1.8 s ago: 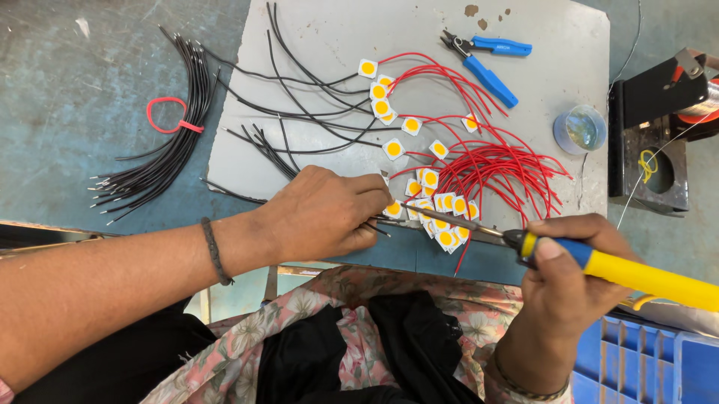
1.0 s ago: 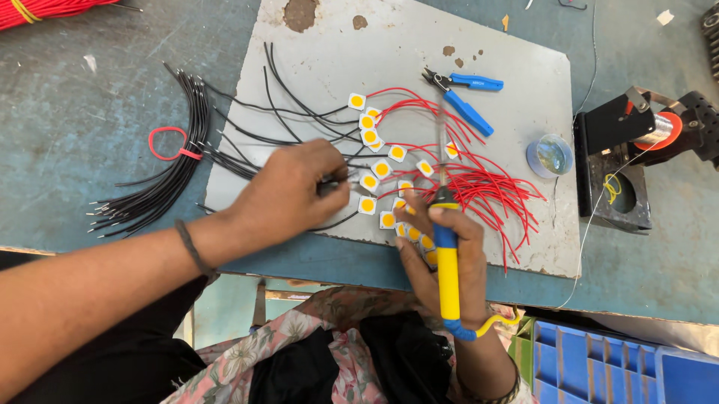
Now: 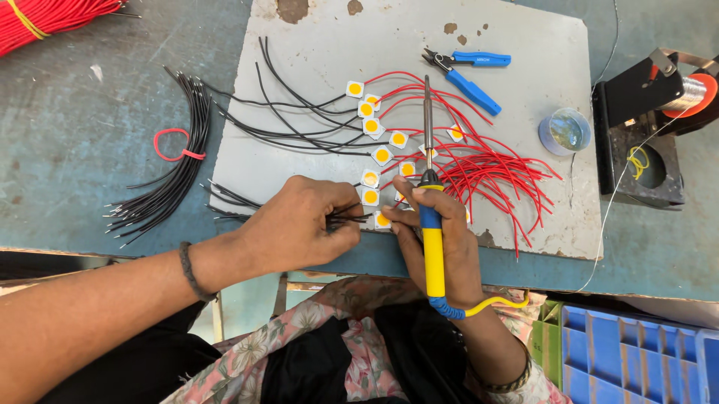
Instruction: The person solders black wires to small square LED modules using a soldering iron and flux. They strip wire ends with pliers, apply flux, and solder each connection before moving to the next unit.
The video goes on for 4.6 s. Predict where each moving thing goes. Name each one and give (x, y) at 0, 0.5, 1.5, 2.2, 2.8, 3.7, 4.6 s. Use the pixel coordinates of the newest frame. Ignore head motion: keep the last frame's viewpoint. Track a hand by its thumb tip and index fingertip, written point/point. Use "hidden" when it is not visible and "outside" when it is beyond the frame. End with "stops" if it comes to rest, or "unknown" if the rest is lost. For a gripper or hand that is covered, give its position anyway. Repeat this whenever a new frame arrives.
yellow and blue soldering iron: (430, 213) (429, 207) (527, 272) (509, 266) (517, 265) (536, 262) (456, 202)
small handful of black wires: (290, 215) (308, 216) (298, 216) (299, 219) (302, 217) (303, 219) (282, 195)
square LED module with red lead: (383, 220) (379, 215) (364, 220) (362, 222) (365, 222) (364, 223) (353, 180)
left hand: (352, 226)/(354, 213) (354, 234)/(367, 214) (339, 239)/(347, 220) (338, 243)/(338, 225) (338, 249)/(343, 226) (340, 246)/(344, 225) (331, 197)/(328, 186)
right hand: (393, 224)/(419, 195) (388, 224)/(419, 188) (525, 264)/(520, 253) (496, 256)/(492, 253) (506, 256)/(500, 251) (534, 254)/(527, 248) (423, 211)/(436, 188)

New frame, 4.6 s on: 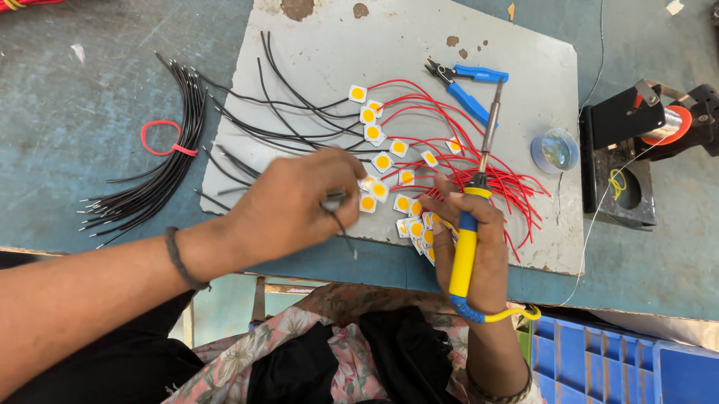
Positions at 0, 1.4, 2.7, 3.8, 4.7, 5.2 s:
yellow and blue soldering iron: (471, 215) (454, 159) (416, 201) (491, 229) (498, 280) (492, 275)
small handful of black wires: (303, 200) (299, 197) (299, 214) stops
square LED module with red lead: (379, 190) (373, 163) stops
square LED module with red lead: hidden (394, 197) (362, 208) (370, 216) stops
left hand: (352, 204)/(350, 193) (352, 213)/(356, 203) (337, 231)/(336, 218) (341, 235)/(351, 213) (340, 240)/(350, 219) (339, 246)/(347, 222)
right hand: (436, 222)/(453, 201) (421, 191)/(439, 142) (372, 221)/(401, 191) (459, 237)/(486, 201) (479, 272)/(480, 258) (472, 267)/(474, 252)

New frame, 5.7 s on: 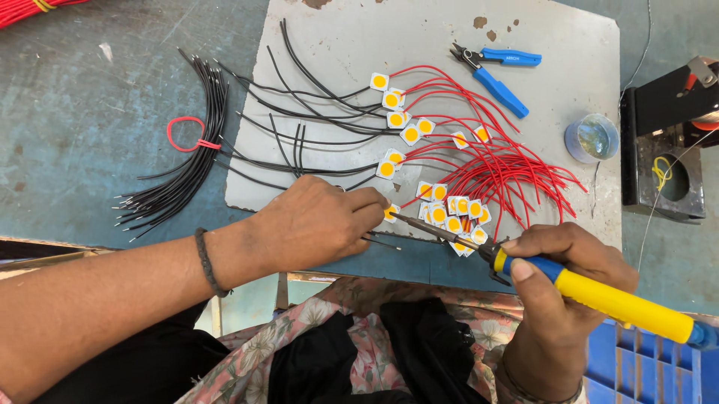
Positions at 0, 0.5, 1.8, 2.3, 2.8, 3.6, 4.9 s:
yellow and blue soldering iron: (539, 270) (524, 269) (542, 268) (522, 268) (524, 265) (519, 264) (516, 256)
right hand: (516, 262)/(518, 249) (502, 262)/(502, 249) (522, 260)/(519, 247) (502, 261)/(500, 248) (505, 257)/(506, 244) (500, 257)/(499, 245) (496, 249)/(494, 234)

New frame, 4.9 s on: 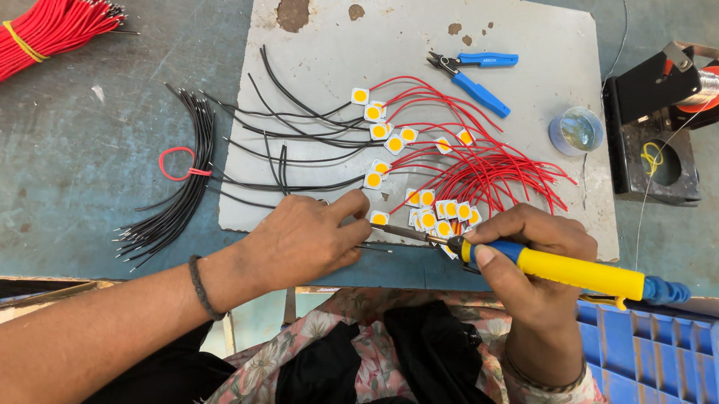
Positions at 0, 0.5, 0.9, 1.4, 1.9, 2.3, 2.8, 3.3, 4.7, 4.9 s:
yellow and blue soldering iron: (503, 255) (536, 250) (541, 216) (439, 198) (461, 186) (500, 188) (606, 231) (578, 254) (552, 242) (550, 242)
small handful of black wires: (303, 227) (303, 225) (303, 218) (298, 189) (325, 219) (342, 211) (344, 207) (345, 207) stops
square LED module with red lead: (380, 219) (379, 220) (378, 204) (386, 176) stops
left hand: (355, 252)/(357, 234) (352, 251)/(352, 234) (359, 227)/(358, 213) (352, 181)/(354, 170) (378, 227)/(379, 212) (395, 226)/(395, 214) (399, 222)/(396, 210) (397, 227)/(398, 205) (399, 224)/(392, 210) (400, 224)/(393, 210)
right hand: (484, 249)/(481, 234) (519, 245)/(516, 231) (531, 241)/(550, 201) (418, 218)/(419, 197) (431, 219)/(443, 188) (461, 216)/(486, 191) (618, 270)/(629, 209) (574, 250)/(571, 239) (543, 232)/(539, 228) (539, 235)/(535, 230)

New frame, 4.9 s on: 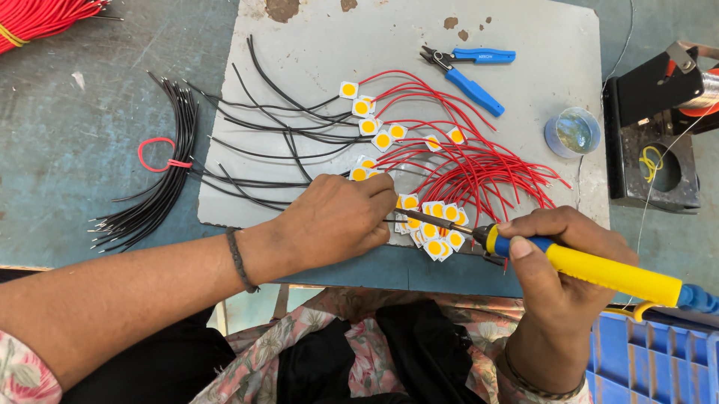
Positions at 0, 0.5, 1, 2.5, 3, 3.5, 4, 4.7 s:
yellow and blue soldering iron: (530, 248) (545, 249) (542, 209) (440, 185) (521, 223) (539, 277) (527, 273) (532, 269)
small handful of black wires: (330, 206) (331, 206) (311, 201) (300, 211) (304, 206) (309, 204) stops
square LED module with red lead: (399, 203) (400, 202) (388, 198) (381, 184) stops
square LED module with red lead: (410, 202) (410, 202) (410, 202) (382, 218) (386, 219) stops
left hand: (381, 225)/(375, 210) (380, 223)/(376, 210) (364, 219)/(365, 203) (359, 242)/(358, 225) stops
right hand: (519, 241)/(516, 236) (539, 242)/(538, 229) (532, 236)/(542, 193) (392, 225)/(422, 189) (511, 259)/(535, 204) (543, 276)/(538, 261) (523, 268)/(520, 255) (529, 260)/(525, 250)

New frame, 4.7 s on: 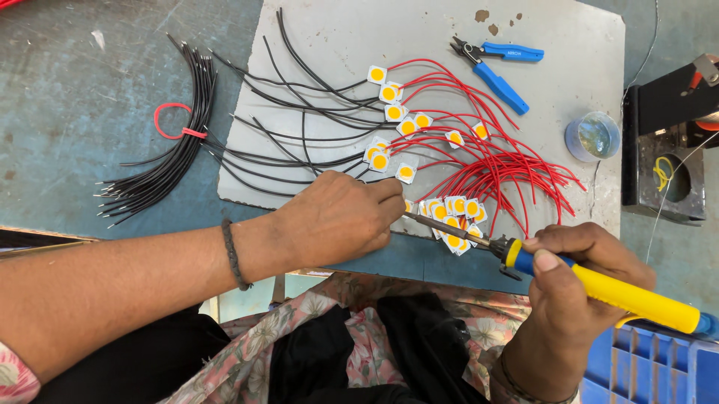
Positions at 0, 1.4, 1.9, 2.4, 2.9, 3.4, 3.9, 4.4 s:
yellow and blue soldering iron: (550, 266) (541, 266) (559, 265) (606, 235) (695, 273) outside outside outside
square LED module with red lead: (407, 206) (408, 207) (408, 207) (399, 188) (400, 173) hidden hidden hidden
bunch of LED modules with red and black wires: (391, 126) (391, 126) (391, 126) (391, 126) (388, 124) (383, 120) (372, 114) (362, 117)
left hand: (382, 229)/(379, 214) (379, 227)/(377, 211) (381, 226)/(378, 210) (378, 207)/(379, 190) (356, 194)/(327, 97) (340, 142)/(325, 125) (323, 140)/(319, 114) (308, 146)/(299, 121)
right hand: (549, 257)/(543, 247) (533, 257)/(530, 249) (562, 257)/(553, 246) (614, 270)/(618, 220) (717, 310)/(709, 258) outside outside outside

